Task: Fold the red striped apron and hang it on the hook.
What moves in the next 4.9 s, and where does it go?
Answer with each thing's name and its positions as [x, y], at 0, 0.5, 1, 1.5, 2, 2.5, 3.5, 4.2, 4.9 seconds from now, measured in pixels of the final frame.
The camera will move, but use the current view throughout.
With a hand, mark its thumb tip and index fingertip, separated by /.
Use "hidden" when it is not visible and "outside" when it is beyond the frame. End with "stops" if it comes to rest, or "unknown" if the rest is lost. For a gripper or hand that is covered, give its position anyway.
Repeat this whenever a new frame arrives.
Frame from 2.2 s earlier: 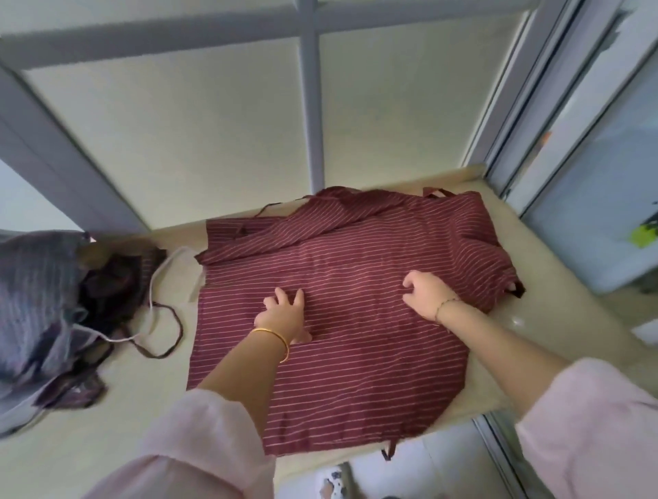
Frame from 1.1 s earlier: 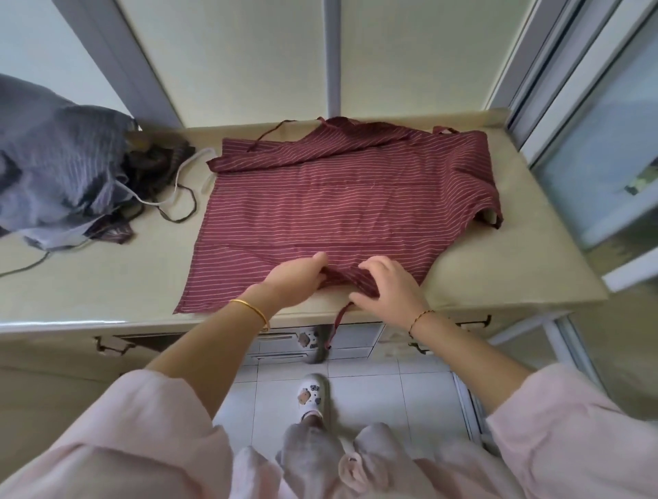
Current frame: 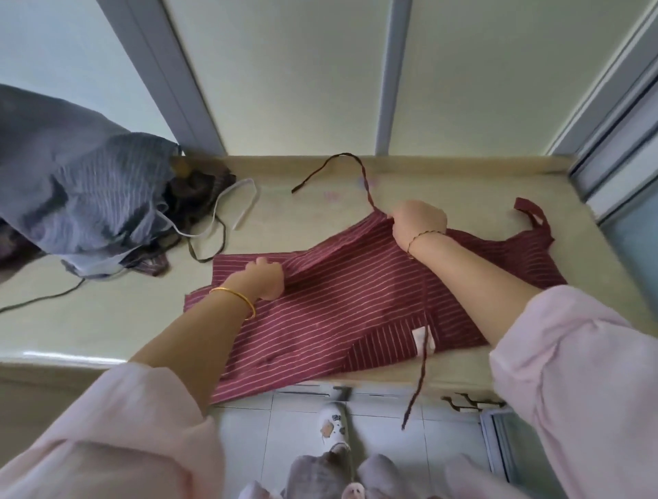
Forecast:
red striped apron: [360, 303] [338, 294] [336, 264] [339, 251] [339, 247] [341, 244] [343, 237] [339, 260] [338, 274]
left hand: [266, 284]/[273, 270] [273, 274]/[279, 274] [268, 213]/[265, 210] [258, 188]/[256, 188] [263, 183]/[262, 178] [260, 180]/[260, 174] [211, 265]/[198, 275] [184, 288]/[185, 283] [253, 210]/[253, 202]
right hand: [409, 215]/[396, 221] [378, 220]/[368, 214] [393, 185]/[389, 188] [395, 176]/[391, 170] [384, 184]/[389, 195] [433, 173]/[432, 172] [354, 298]/[339, 267] [334, 316]/[348, 310] [341, 201]/[336, 194]

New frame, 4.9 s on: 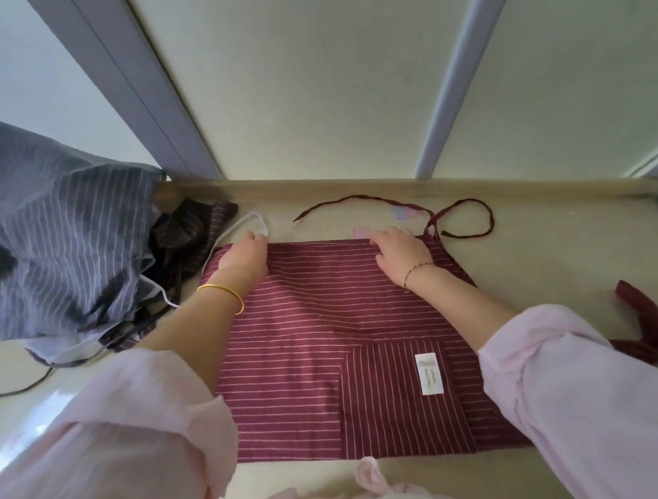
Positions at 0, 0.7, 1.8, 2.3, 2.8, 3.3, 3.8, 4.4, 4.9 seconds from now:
red striped apron: [375, 340] [363, 337] [368, 335] [425, 356] [455, 363] [456, 370] [449, 360] [426, 351] [498, 361]
left hand: [263, 260]/[262, 246] [224, 245]/[222, 240] [541, 346]/[534, 348] outside/[654, 417] outside [638, 372]/[653, 367] outside outside/[651, 319] outside/[649, 340]
right hand: [378, 248]/[368, 235] [375, 230]/[380, 231] [626, 346]/[613, 333] outside outside outside outside outside outside

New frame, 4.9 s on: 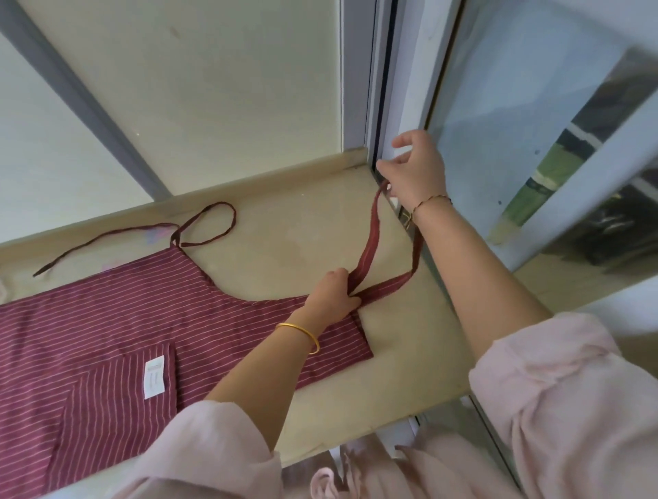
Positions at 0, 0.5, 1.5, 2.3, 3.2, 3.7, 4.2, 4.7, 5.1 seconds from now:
red striped apron: [134, 355] [123, 359] [113, 368] [127, 362] [144, 358] [144, 361] [143, 359] [104, 311] [133, 332]
left hand: [358, 296]/[348, 284] [380, 283]/[362, 248] [211, 307]/[190, 304] [224, 316]/[217, 316] [135, 316]/[137, 301] [41, 309]/[57, 285] [57, 305]/[59, 284] outside/[11, 243] outside/[16, 357]
right hand: [383, 158]/[391, 142] [348, 151]/[342, 131] [295, 298]/[301, 295] [320, 285]/[337, 286] [236, 276]/[231, 265] [150, 272]/[145, 259] [151, 265]/[152, 256] [146, 209]/[144, 211] [182, 314]/[174, 298]

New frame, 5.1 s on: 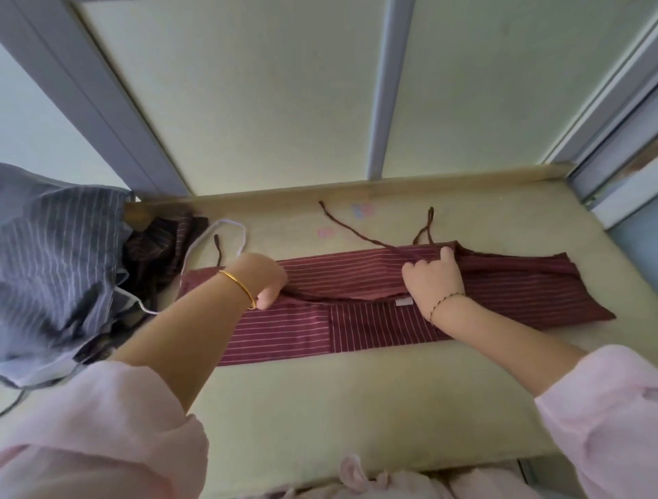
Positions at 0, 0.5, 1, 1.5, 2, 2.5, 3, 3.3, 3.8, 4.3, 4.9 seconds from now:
red striped apron: [370, 293] [373, 302] [380, 299] [388, 300] [392, 302] [411, 303] [466, 292] [484, 294] [441, 296] stops
left hand: [254, 302]/[265, 294] [286, 367]/[273, 357] [400, 327]/[415, 291] [379, 319]/[389, 303] [213, 338]/[194, 325] [276, 266]/[270, 268] [519, 252]/[505, 256] [452, 246]/[448, 234] [380, 279]/[363, 272] [384, 258]/[368, 263] [370, 270]/[349, 261]
right hand: [427, 286]/[414, 270] [441, 336]/[427, 304] [494, 389]/[486, 389] [427, 363]/[442, 371] [333, 346]/[333, 297] [333, 356]/[341, 290] [479, 285]/[498, 262] [553, 301]/[551, 295] [504, 293]/[502, 293] [529, 283]/[529, 295] [546, 284]/[548, 268]

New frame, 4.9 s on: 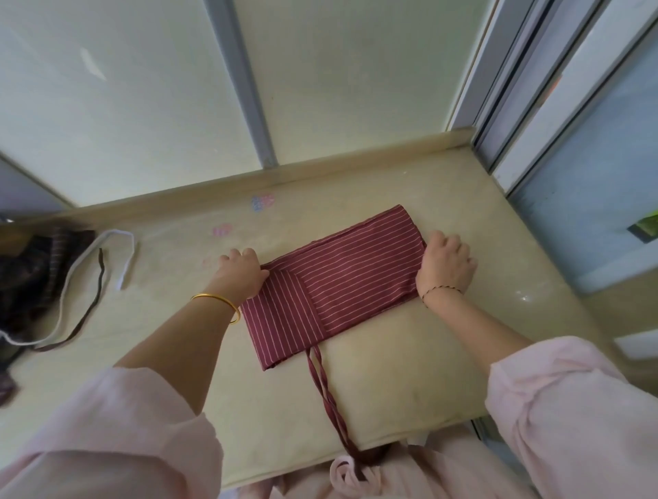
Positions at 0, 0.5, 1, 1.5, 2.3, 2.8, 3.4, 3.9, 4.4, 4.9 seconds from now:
red striped apron: [337, 283] [340, 284] [383, 257] [380, 264] [374, 295] [380, 299] [374, 299] [374, 302] [376, 297] [371, 228]
left hand: [264, 267]/[245, 259] [265, 271]/[251, 279] [334, 213]/[353, 216] [348, 250]/[354, 240] [339, 278]/[325, 279] [394, 307]/[411, 257] [361, 250]/[374, 233] [367, 258]/[369, 241] [359, 261]/[364, 235] [341, 247]/[346, 234]
right hand: [437, 260]/[438, 243] [350, 290]/[350, 257] [355, 320]/[359, 313] [398, 293]/[401, 278] [402, 294]/[408, 279] [478, 254]/[443, 286] [475, 233]/[458, 236] [407, 269]/[416, 251] [405, 256]/[402, 248] [395, 248]/[393, 236]

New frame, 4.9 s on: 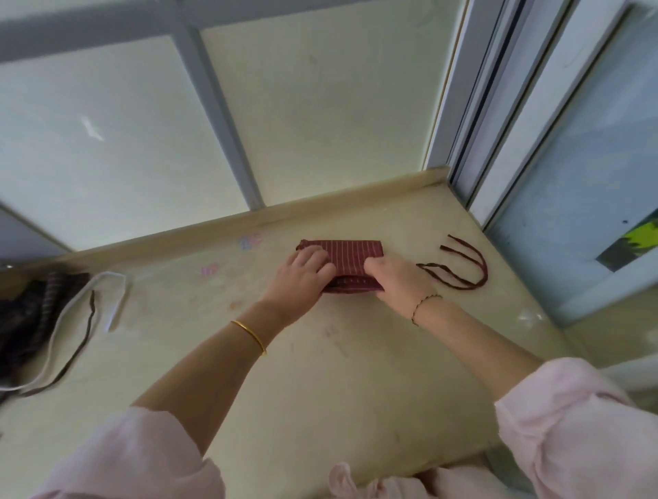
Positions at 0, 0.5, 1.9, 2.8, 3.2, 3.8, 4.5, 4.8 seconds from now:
red striped apron: [347, 265] [355, 334] [345, 320] [308, 313] [281, 287] [277, 272] [302, 276] [302, 288]
left hand: [320, 284]/[325, 272] [334, 338]/[335, 332] [355, 319]/[362, 310] [300, 286]/[299, 283] [272, 267]/[268, 258] [263, 259]/[263, 254] [283, 247]/[287, 247] [291, 253]/[297, 243]
right hand: [371, 284]/[368, 273] [374, 323]/[379, 319] [429, 302]/[415, 300] [348, 263]/[346, 261] [312, 250]/[310, 257] [297, 272]/[298, 283] [303, 263]/[293, 270] [298, 273]/[285, 283]

